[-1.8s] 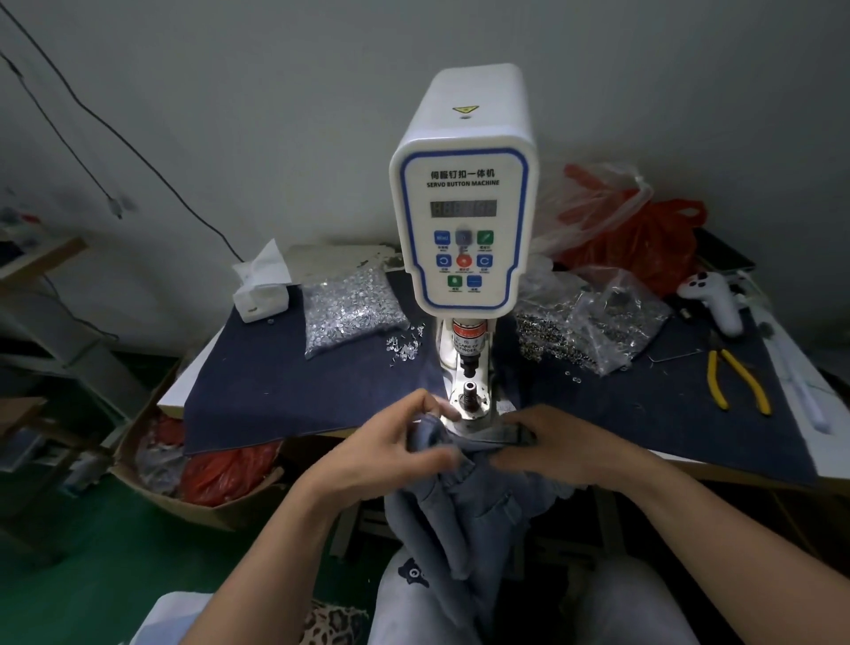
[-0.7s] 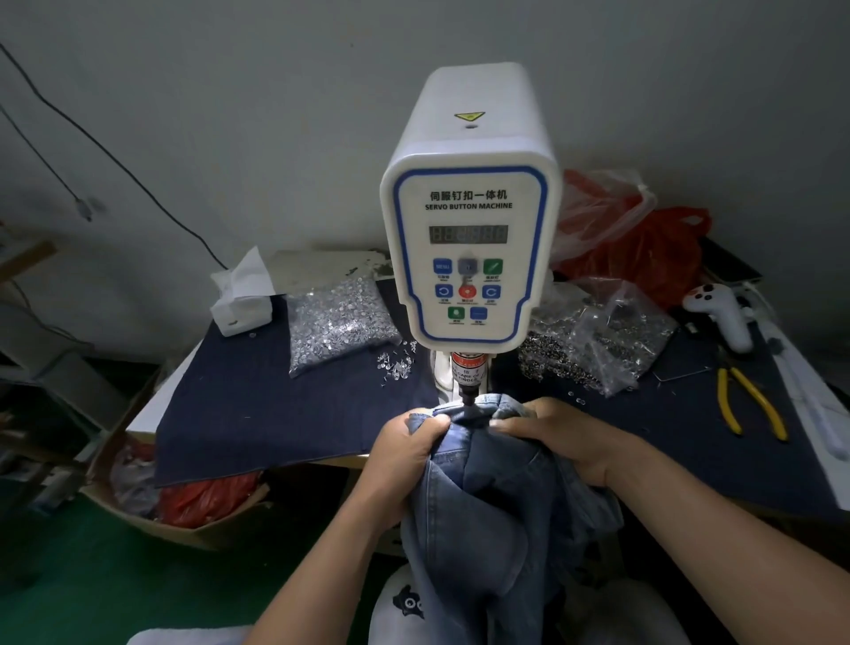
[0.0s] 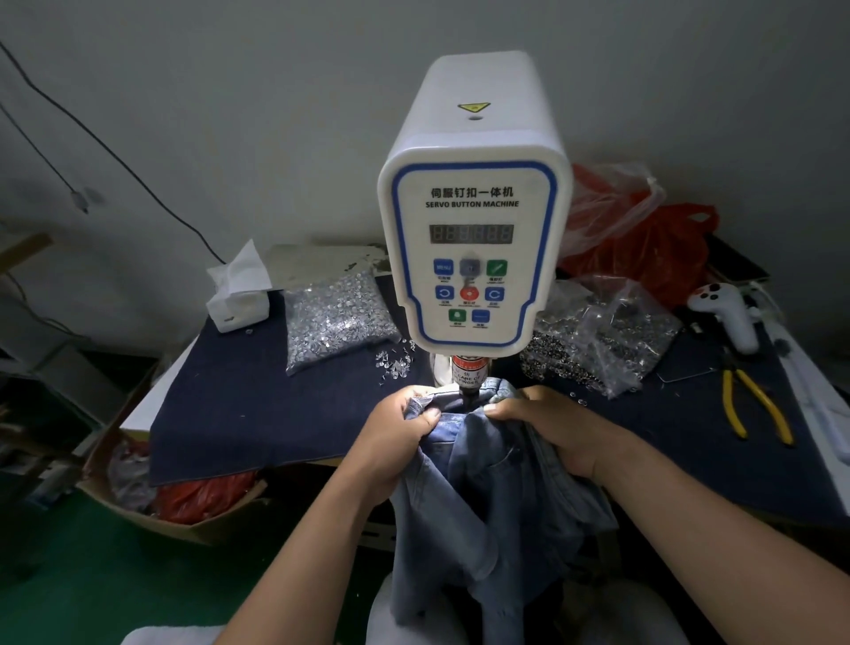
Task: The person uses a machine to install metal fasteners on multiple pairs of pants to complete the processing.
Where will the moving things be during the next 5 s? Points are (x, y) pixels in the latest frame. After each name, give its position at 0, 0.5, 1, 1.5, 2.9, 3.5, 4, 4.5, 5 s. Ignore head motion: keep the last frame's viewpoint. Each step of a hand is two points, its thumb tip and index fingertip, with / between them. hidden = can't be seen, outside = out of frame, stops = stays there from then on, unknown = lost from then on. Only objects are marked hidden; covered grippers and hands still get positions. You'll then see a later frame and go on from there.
blue denim jeans: (489, 503) (489, 502) (492, 506) (488, 508) (486, 510) (488, 511) (488, 509) (494, 554) (511, 543)
left hand: (438, 413)/(452, 400) (451, 394)/(445, 418) (450, 398)/(454, 420) (444, 393)/(445, 420) (447, 390)/(450, 417) (445, 390)/(457, 411) (447, 392)/(464, 404) (456, 507)/(459, 524) (444, 456)/(449, 453)
right hand: (486, 415)/(476, 419) (481, 420)/(481, 423) (483, 413)/(476, 424) (487, 408)/(486, 430) (485, 402)/(483, 423) (485, 401)/(482, 425) (484, 402)/(483, 428) (510, 481)/(494, 478) (530, 485)/(521, 485)

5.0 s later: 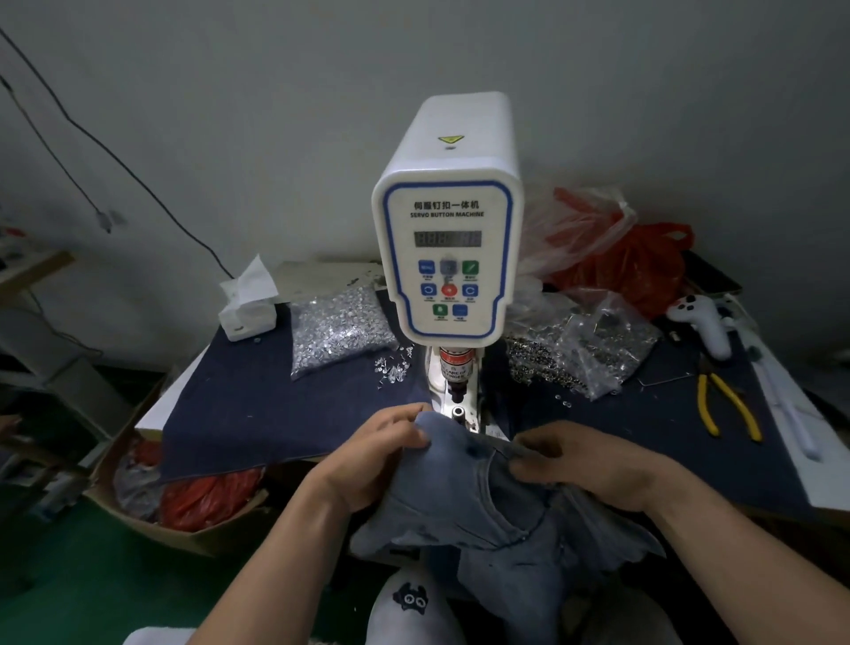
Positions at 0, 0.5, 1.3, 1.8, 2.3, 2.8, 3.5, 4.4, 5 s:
blue denim jeans: (491, 519) (504, 522) (401, 503) (405, 503) (404, 501) (404, 498) (401, 499) (410, 524) (441, 525)
left hand: (431, 440)/(436, 439) (457, 459)/(454, 443) (382, 374)/(379, 375) (377, 376)/(380, 376) (377, 376)/(377, 378) (375, 378)/(379, 374) (376, 380)/(378, 377) (421, 409)/(424, 406) (441, 402)/(444, 404)
right hand: (509, 467)/(503, 470) (505, 449)/(501, 437) (549, 362)/(549, 351) (557, 350)/(557, 365) (535, 352)/(534, 374) (512, 393)/(510, 385) (460, 402)/(462, 406) (472, 397)/(466, 403) (548, 382)/(528, 399)

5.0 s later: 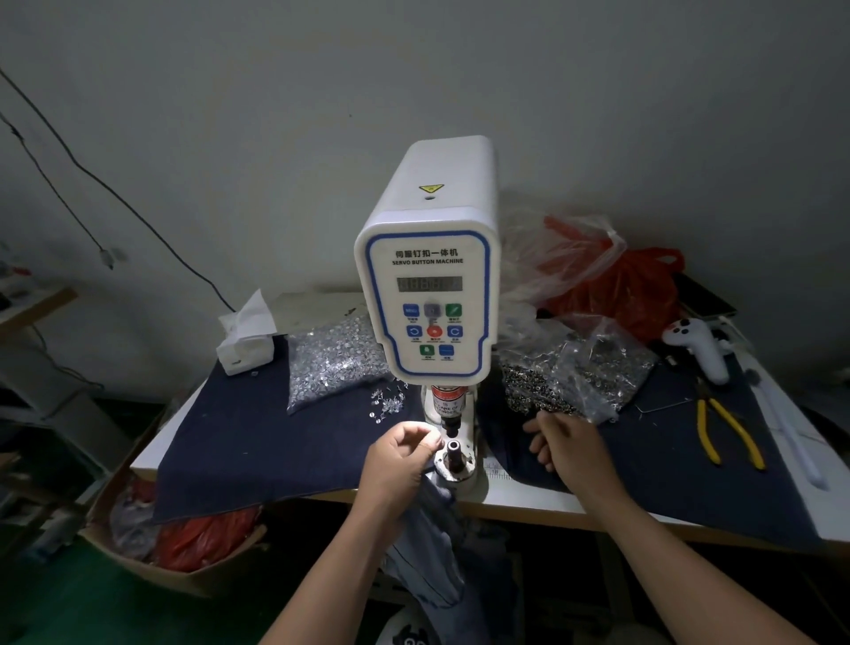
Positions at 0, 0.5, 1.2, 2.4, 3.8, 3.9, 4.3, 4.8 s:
blue denim jeans: (438, 565) (439, 559) (453, 565) (447, 569) (501, 561) (497, 553) (488, 526) (487, 529)
left hand: (436, 435)/(439, 438) (437, 437)/(443, 431) (455, 440)/(455, 434) (435, 437)/(445, 430) (424, 446)/(444, 456) (419, 444)/(438, 463) (419, 427)/(422, 458) (424, 427)/(428, 455)
right hand: (544, 412)/(525, 429) (545, 408)/(525, 431) (543, 410)/(525, 432) (543, 411)/(527, 434) (478, 460)/(485, 475) (477, 449)/(482, 471) (474, 430)/(488, 452) (481, 436)/(486, 449)

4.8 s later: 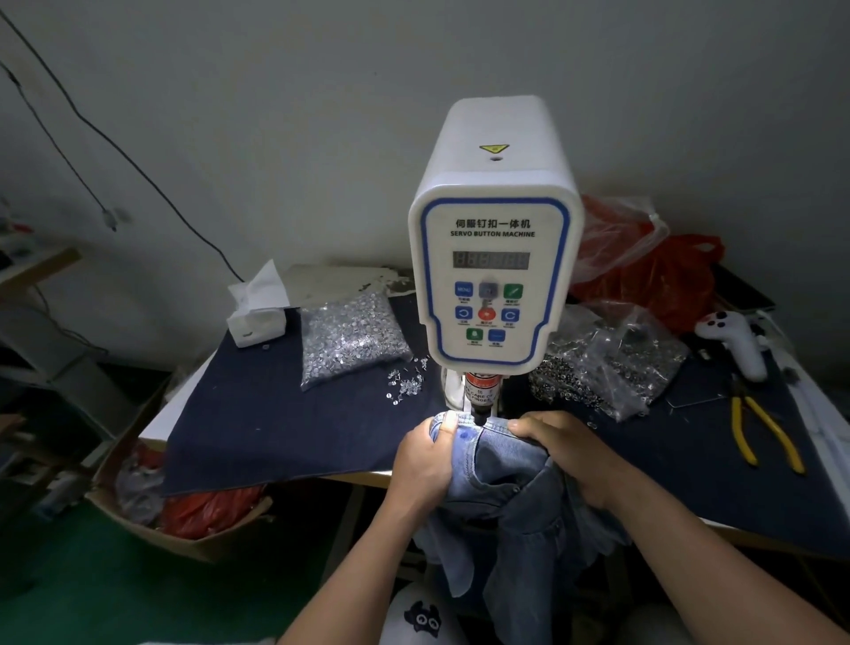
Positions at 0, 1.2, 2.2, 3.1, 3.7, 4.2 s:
blue denim jeans: (511, 521) (507, 529) (478, 557) (501, 558) (528, 568) (496, 557)
left hand: (446, 413)/(450, 441) (447, 419)/(453, 446) (451, 460)/(462, 487) (436, 490)/(415, 492) (416, 526)/(404, 510) (372, 442)/(370, 464)
right hand: (508, 425)/(513, 439) (510, 430)/(517, 445) (473, 472)/(474, 480) (564, 465)/(570, 475) (570, 488)/(580, 511) (590, 497)/(603, 514)

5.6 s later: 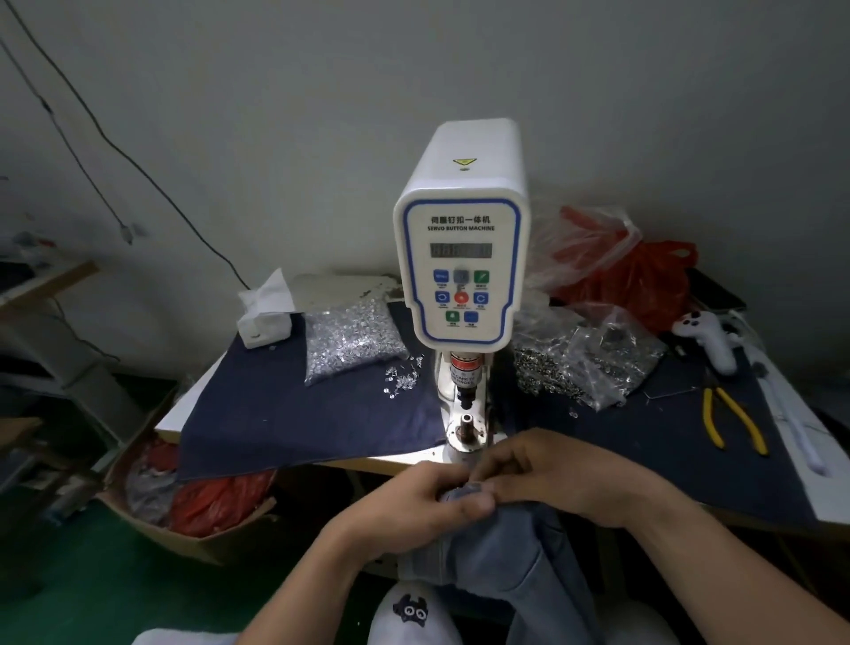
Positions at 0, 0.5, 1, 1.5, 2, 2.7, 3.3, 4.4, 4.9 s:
blue denim jeans: (505, 559) (465, 555) (410, 526) (398, 501) (402, 504) (411, 507) (411, 508) (437, 526) (473, 530)
left hand: (498, 500)/(498, 495) (441, 480)/(450, 484) (381, 404)/(388, 429) (386, 382)/(386, 384) (383, 384)/(389, 389) (378, 387)/(384, 387) (379, 392)/(390, 388) (438, 409)/(443, 412) (462, 415)/(465, 415)
right hand: (477, 490)/(469, 494) (492, 485)/(478, 462) (570, 361)/(566, 368) (561, 365)/(552, 381) (544, 382)/(534, 376) (516, 419)/(507, 414) (486, 406)/(483, 418) (468, 409)/(462, 415) (482, 405)/(469, 411)

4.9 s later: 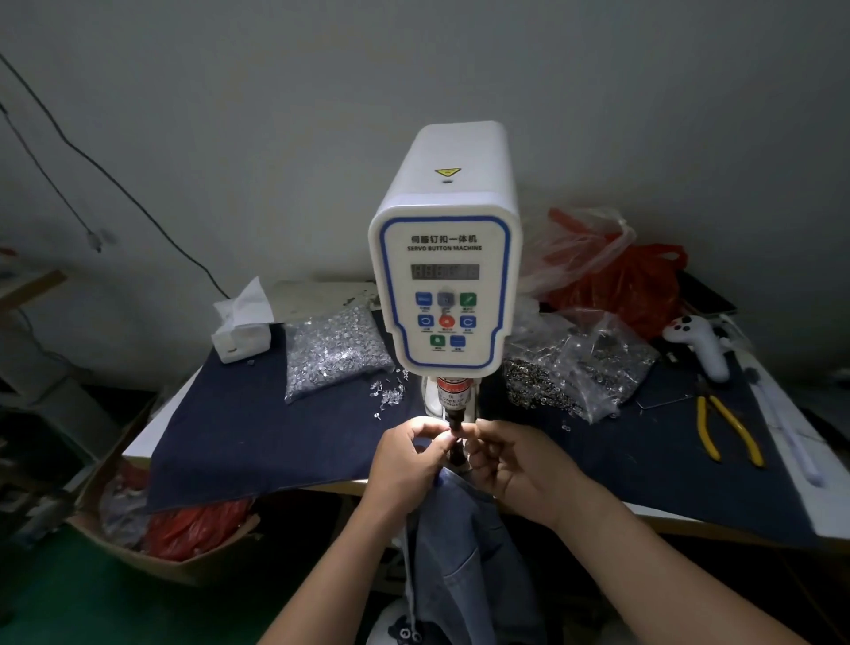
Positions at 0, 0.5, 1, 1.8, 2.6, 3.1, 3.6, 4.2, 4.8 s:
blue denim jeans: (465, 561) (452, 556) (466, 568) (512, 588) (496, 535) (497, 536) (500, 535) (495, 534) (487, 551)
left hand: (450, 435)/(454, 436) (453, 434)/(452, 438) (435, 431)/(441, 447) (438, 490)/(426, 496) (440, 446)/(430, 454) (437, 442)/(435, 453) (438, 442)/(435, 454) (436, 441)/(435, 454) (425, 466)/(438, 471)
right hand: (472, 425)/(458, 432) (528, 424)/(511, 432) (468, 513)/(469, 510) (483, 495)/(486, 504) (488, 427)/(510, 449) (491, 429)/(513, 448) (493, 433)/(508, 456) (491, 433)/(511, 457) (478, 450)/(480, 467)

